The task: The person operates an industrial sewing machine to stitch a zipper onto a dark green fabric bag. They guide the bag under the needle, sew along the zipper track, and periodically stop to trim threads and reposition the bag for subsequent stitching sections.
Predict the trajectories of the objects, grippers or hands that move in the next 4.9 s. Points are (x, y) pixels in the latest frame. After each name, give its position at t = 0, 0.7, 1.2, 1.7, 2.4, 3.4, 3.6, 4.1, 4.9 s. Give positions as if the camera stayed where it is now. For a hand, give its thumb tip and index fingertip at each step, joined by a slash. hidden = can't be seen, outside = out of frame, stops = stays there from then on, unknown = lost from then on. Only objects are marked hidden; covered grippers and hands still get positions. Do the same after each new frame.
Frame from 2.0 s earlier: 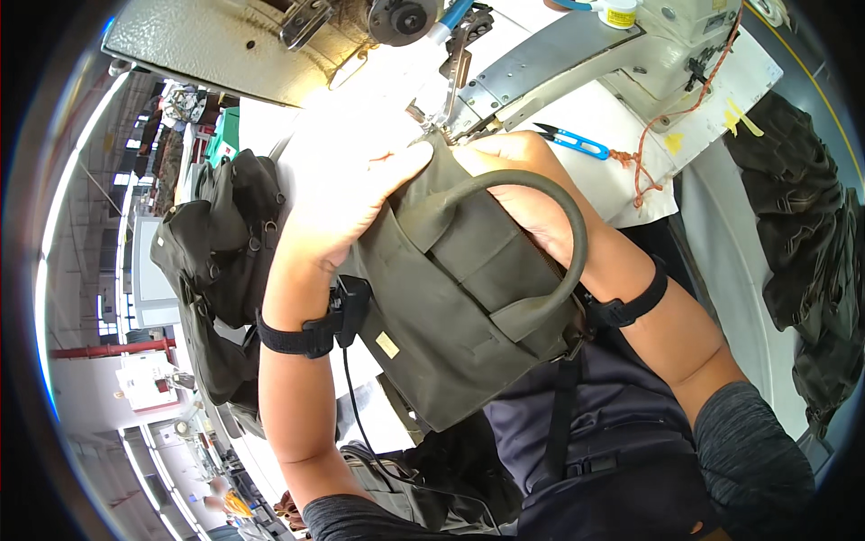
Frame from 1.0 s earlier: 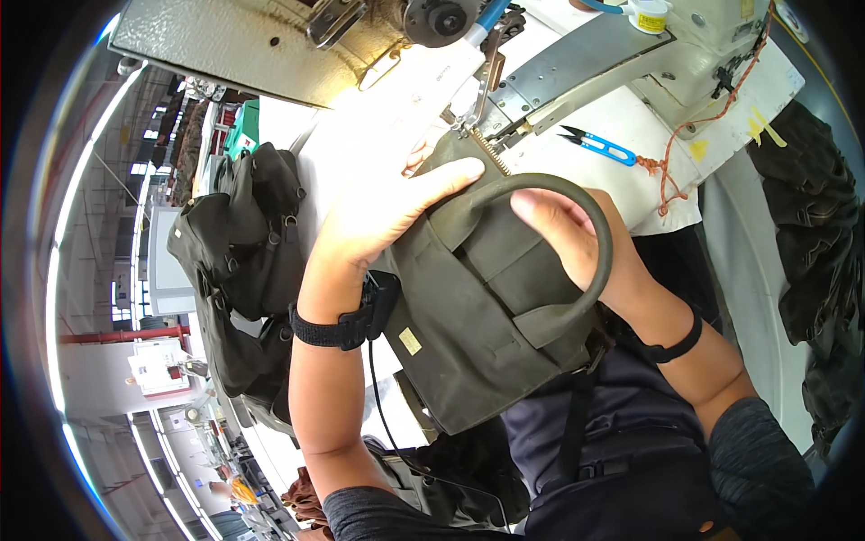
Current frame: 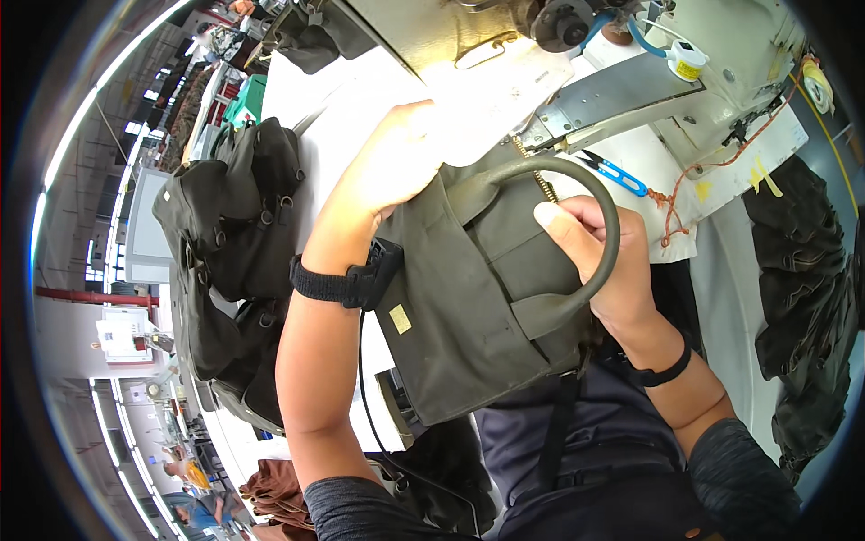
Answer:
dark green zippered fabric bag: (480, 281) (483, 271) (490, 270) (492, 272) (495, 293) (474, 289) (502, 292) (491, 280) (498, 291)
left hand: (467, 129)/(481, 108) (485, 109)/(486, 90) (482, 110)/(478, 92) (486, 106)/(480, 102) (567, 364)/(582, 334) (575, 332)/(585, 327) (560, 324)/(579, 324) (554, 328)/(573, 325) (553, 329)/(572, 329)
right hand: (539, 215)/(540, 229) (558, 196)/(551, 198) (591, 253)/(584, 247) (592, 260)/(584, 256) (587, 284)/(587, 306) (615, 266)/(604, 288) (601, 279)/(592, 316) (570, 297)/(576, 320) (560, 296)/(591, 319)

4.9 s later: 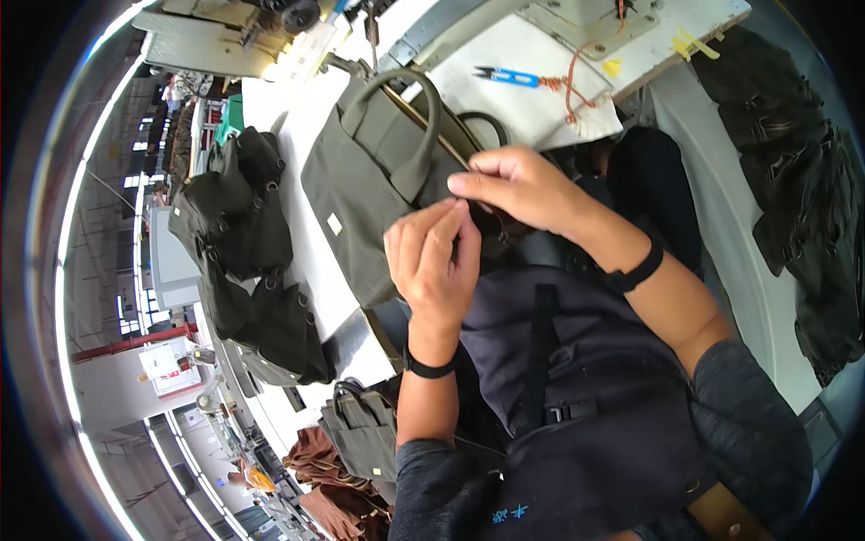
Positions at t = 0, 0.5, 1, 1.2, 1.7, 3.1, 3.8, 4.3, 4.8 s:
dark green zippered fabric bag: (392, 189) (395, 199) (423, 208) (408, 227) (397, 193) (380, 147) (370, 139) (356, 133) (341, 132)
left hand: (459, 215)/(461, 207) (454, 214)/(455, 207) (411, 173)/(413, 144) (448, 118)/(462, 76) (342, 211)/(318, 211) (469, 199)/(401, 127) (455, 173)/(389, 107) (438, 151)/(380, 98) (408, 124)/(364, 94)
right hand: (451, 184)/(495, 200) (441, 179)/(471, 204) (447, 175)/(456, 193) (450, 172)/(464, 190) (454, 176)/(480, 202) (439, 160)/(477, 197) (424, 134)/(457, 166) (405, 112)/(436, 142) (387, 90)/(406, 120)

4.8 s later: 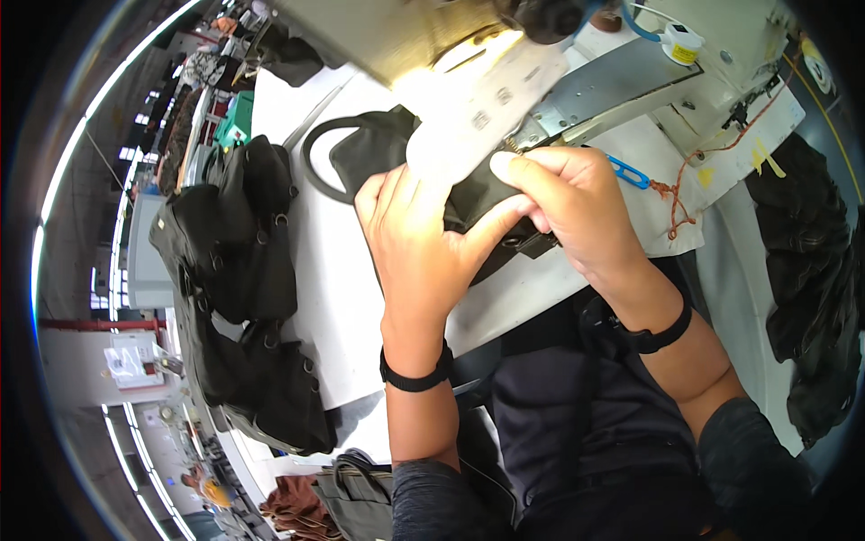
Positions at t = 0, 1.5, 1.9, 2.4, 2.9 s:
dark green zippered fabric bag: (426, 196) (414, 208) (405, 201) stops
left hand: (515, 207)/(467, 151) (501, 200)/(503, 172) (484, 178)/(487, 162) (476, 166)/(478, 155) (478, 165)/(483, 152)
right hand: (506, 159)/(526, 209) (521, 175)/(515, 191) (519, 161)/(509, 183) (532, 173)/(540, 189) (542, 118)/(541, 116)

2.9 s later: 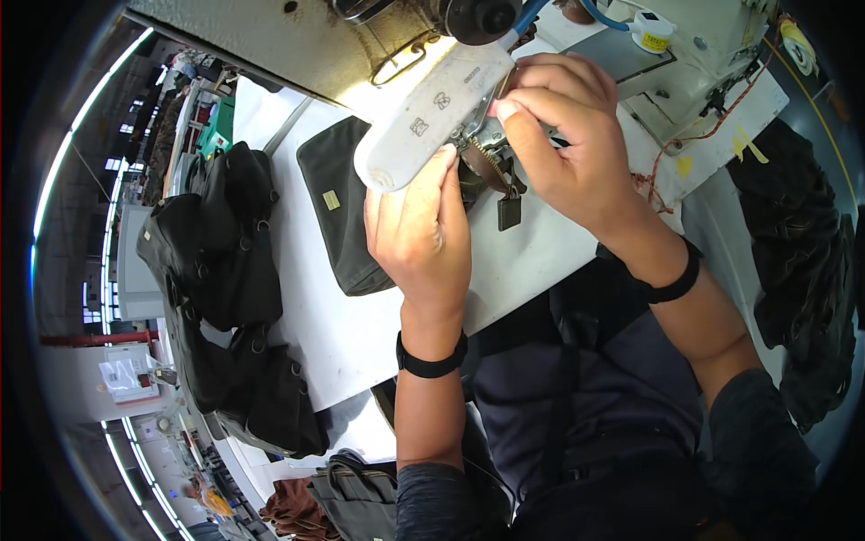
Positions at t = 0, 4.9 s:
dark green zippered fabric bag: (372, 206) (373, 171)
left hand: (445, 164)/(448, 151) (469, 147)/(466, 136)

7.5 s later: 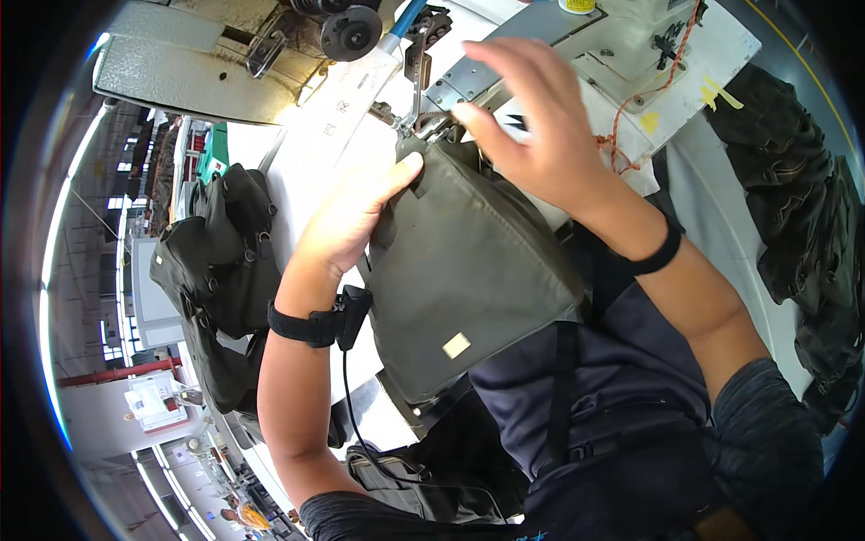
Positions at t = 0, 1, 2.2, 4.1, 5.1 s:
dark green zippered fabric bag: (466, 264) (459, 259) (471, 250) (459, 247) (461, 246)
left hand: (415, 154)/(423, 173) (435, 173)/(428, 170) (429, 157)/(419, 164) (438, 149)/(417, 167) (430, 148)/(410, 123)
right hand: (474, 100)/(472, 61) (455, 159)/(439, 165) (447, 92)/(481, 104) (447, 116)/(458, 111) (439, 114)/(453, 109)

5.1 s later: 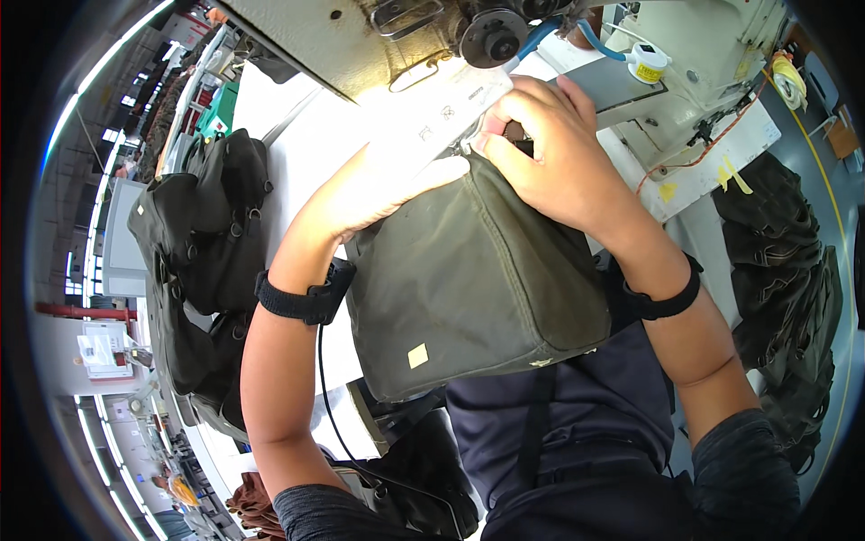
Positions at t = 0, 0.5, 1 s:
dark green zippered fabric bag: (473, 277) (429, 265) (396, 209)
left hand: (466, 172)/(445, 140) (447, 161)/(448, 101) (441, 271)/(456, 188)
right hand: (484, 140)/(498, 138) (556, 169)/(570, 138) (477, 217)/(478, 178)

